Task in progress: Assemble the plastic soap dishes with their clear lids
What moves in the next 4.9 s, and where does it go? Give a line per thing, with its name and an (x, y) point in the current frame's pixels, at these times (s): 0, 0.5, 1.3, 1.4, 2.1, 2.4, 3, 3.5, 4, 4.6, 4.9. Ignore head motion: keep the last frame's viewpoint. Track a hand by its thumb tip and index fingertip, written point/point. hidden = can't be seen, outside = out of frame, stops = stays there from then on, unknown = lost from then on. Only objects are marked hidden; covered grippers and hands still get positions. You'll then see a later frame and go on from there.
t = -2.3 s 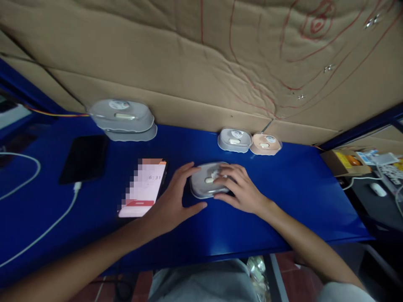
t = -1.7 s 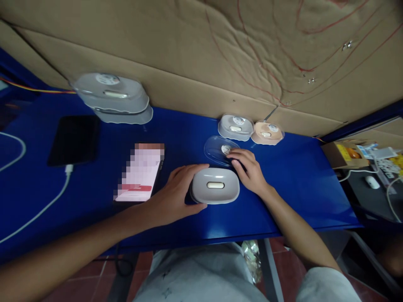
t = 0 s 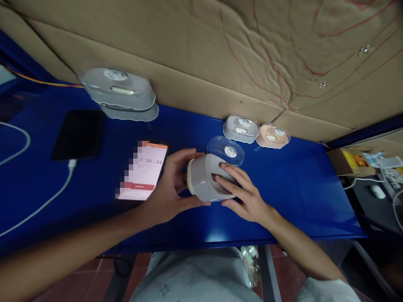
gray soap dish shell: (210, 178) (209, 176) (202, 178) (204, 181) (199, 174) (202, 175) (206, 178) (202, 179) (202, 187) (294, 167) (297, 148)
clear lid with sticker: (225, 150) (225, 150) (224, 150) (227, 150) (206, 169) (207, 171) (211, 177) (209, 180) (209, 188) (297, 166) (299, 147)
cream soap dish base: (191, 177) (189, 175) (204, 177) (207, 180) (206, 172) (207, 174) (211, 175) (211, 179) (211, 184) hidden hidden
left hand: (212, 205)/(194, 154) (211, 204)/(199, 152) (193, 161)/(202, 163) (194, 161)/(203, 164) (190, 156)/(201, 155) (190, 156)/(202, 157) (201, 180)/(203, 153) (209, 199)/(206, 156) (208, 202)/(206, 161) (206, 191)/(213, 178) (205, 192)/(214, 185)
right hand: (222, 204)/(217, 178) (218, 203)/(214, 176) (230, 170)/(230, 151) (233, 167)/(232, 150) (220, 194)/(219, 172) (220, 195)/(219, 174) (222, 194)/(217, 187) (221, 194)/(216, 191) (221, 202)/(221, 189) (302, 180)/(304, 163) (303, 157)/(304, 147)

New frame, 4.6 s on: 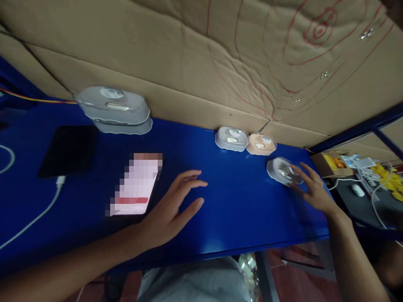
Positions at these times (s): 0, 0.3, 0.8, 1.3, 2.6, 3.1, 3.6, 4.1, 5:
gray soap dish shell: (283, 172) (284, 154) (259, 145) (264, 146) stops
clear lid with sticker: (285, 170) (286, 153) (259, 142) (265, 143) stops
gray soap dish shell: (232, 139) (232, 139) (232, 139) (200, 176) (220, 176) (222, 170) (198, 188) (209, 196) (289, 156)
clear lid with sticker: (233, 136) (233, 136) (233, 136) (200, 171) (226, 162) stops
cream soap dish base: hidden hidden hidden hidden (206, 194) (198, 184) (205, 189) (212, 195) hidden
left hand: (201, 200)/(208, 187) (200, 201)/(209, 193) (202, 204)/(210, 199) (198, 197)/(201, 175) (201, 209)/(198, 166) (204, 202)/(185, 163) (207, 217)/(190, 157) (207, 222)/(201, 167) (202, 198)/(208, 192)
right hand: (291, 183)/(292, 168) (291, 162)/(290, 153) (250, 155)/(257, 136) (202, 192)/(195, 173) (229, 190)/(225, 182) (230, 198)/(226, 178) (206, 218)/(197, 195) (215, 221)/(211, 185) (288, 166)/(285, 156)

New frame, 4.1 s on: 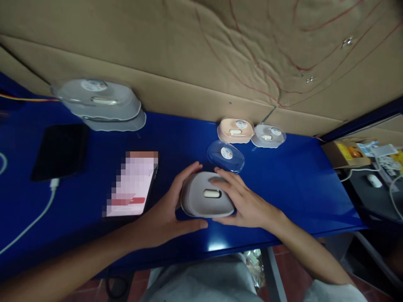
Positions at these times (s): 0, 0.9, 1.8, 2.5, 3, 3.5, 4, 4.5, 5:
gray soap dish shell: (208, 195) (297, 146) (280, 137) (280, 137) (280, 137) (280, 137) (280, 137) (280, 137) (276, 137)
clear lid with sticker: (226, 156) (226, 156) (219, 157) (210, 177) (297, 144) (283, 135) (282, 134) (285, 136) (278, 134)
left hand: (206, 222)/(197, 164) (200, 197)/(207, 189) (197, 192)/(203, 179) (199, 190)/(200, 173) (199, 199)/(206, 194) stops
right hand: (216, 220)/(211, 182) (296, 157)/(292, 146) (222, 178)/(219, 155) (219, 200)/(212, 170) (287, 157)/(298, 137) (284, 147)/(285, 130) (280, 145)/(281, 127) (284, 143)/(283, 129) (270, 144)/(275, 127)

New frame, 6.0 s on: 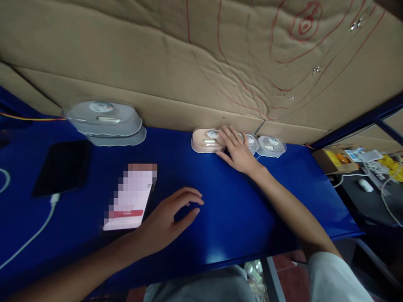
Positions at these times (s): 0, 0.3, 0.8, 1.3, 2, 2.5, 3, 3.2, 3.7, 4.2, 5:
peach soap dish shell: (207, 141) (202, 170) (216, 214) (212, 208) (231, 175) (238, 191) (199, 207) (199, 204) (195, 199) (191, 199) (248, 186)
clear lid with sticker: (208, 138) (204, 165) (219, 210) (216, 169) (216, 169) (216, 169) (216, 169) (216, 169) (222, 168) (197, 195) (251, 183)
cream soap dish base: hidden hidden (218, 210) (215, 208) (204, 219) (201, 213) (183, 209) (205, 202) (201, 197) (203, 196) (251, 185)
left hand: (197, 208)/(204, 206) (197, 209)/(205, 207) (207, 232)/(207, 191) (203, 231)/(207, 192) (200, 231)/(204, 188) (202, 219)/(201, 194) (186, 186)/(203, 185) (196, 200)/(204, 185) (186, 183)/(198, 185) (185, 183)/(202, 179) (196, 194)/(200, 185)
right hand: (217, 152)/(217, 132) (216, 181)/(210, 161) (229, 233)/(226, 203) (230, 188)/(225, 172) (249, 180)/(233, 179) (237, 219)/(232, 194) (216, 226)/(205, 214) (220, 221)/(208, 196) (232, 181)/(230, 160) (219, 218)/(216, 185) (258, 201)/(259, 177)

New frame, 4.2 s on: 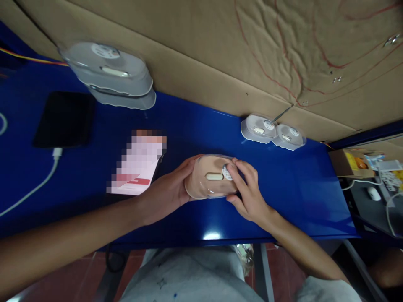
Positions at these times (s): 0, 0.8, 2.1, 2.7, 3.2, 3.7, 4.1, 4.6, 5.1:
gray soap dish shell: (258, 129) (258, 129) (196, 113) (215, 179) (213, 179) (257, 152) (268, 148) (222, 176) (212, 177)
clear lid with sticker: (260, 127) (260, 127) (197, 108) (220, 166) (235, 148) stops
cream soap dish base: hidden hidden hidden (215, 178) (211, 196) (210, 181) (209, 172) (198, 172) (191, 175)
peach soap dish shell: (210, 178) (262, 174) (282, 132) stops
clear lid with sticker: (215, 174) (265, 172) (282, 129) stops
cream soap dish base: (214, 176) (260, 174) hidden hidden hidden hidden hidden hidden hidden
left hand: (197, 159)/(214, 159) (207, 173)/(210, 165) (209, 179)/(210, 180) (203, 193)/(208, 158) (210, 197)/(204, 155) (207, 199)/(204, 156) (202, 169)/(194, 146) (192, 158)/(194, 145) (192, 161)/(201, 158)
right hand: (228, 201)/(230, 167) (265, 190)/(272, 167) (200, 132)/(202, 106) (230, 183)/(228, 162) (223, 200)/(218, 177) (278, 155)/(252, 155) (277, 159)/(261, 153) (211, 204)/(224, 183) (200, 205)/(212, 176)

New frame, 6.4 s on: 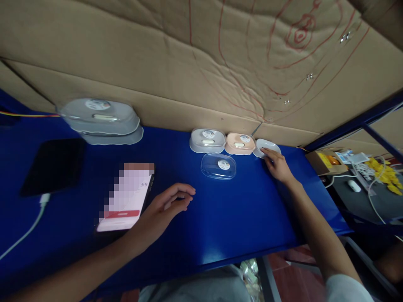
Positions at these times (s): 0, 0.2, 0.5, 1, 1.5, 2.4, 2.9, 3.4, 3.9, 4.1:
gray soap dish shell: (266, 149) (261, 150) (263, 157) (263, 157) (263, 157) (259, 156) (260, 154) (248, 145) stops
clear lid with sticker: (219, 166) (219, 166) (218, 166) (269, 157) (263, 155) (261, 154) (262, 153) (249, 142) stops
gray soap dish shell: (207, 142) (207, 142) (207, 142) (207, 142) (207, 142) (207, 142) (207, 142) (207, 142) (178, 156) (195, 193)
clear lid with sticker: (208, 138) (208, 138) (208, 138) (208, 138) (208, 138) (208, 138) (208, 138) (208, 138) (178, 152) (196, 189)
left hand: (192, 196)/(196, 195) (190, 197)/(193, 195) (191, 202)/(197, 201) (192, 205)/(198, 207) (192, 202)/(198, 204) (192, 203)/(198, 205) (195, 202)/(199, 206) (196, 205)/(200, 208) (189, 201)/(194, 192) (195, 211)/(195, 183)
right hand: (265, 157)/(259, 150) (259, 159)/(255, 151) (229, 182)/(230, 156) (270, 168)/(276, 149) (267, 164)/(268, 148) (263, 169)/(265, 151) (264, 166)/(267, 148) (249, 153)/(253, 134) (186, 176)/(177, 158) (208, 211)/(198, 195)

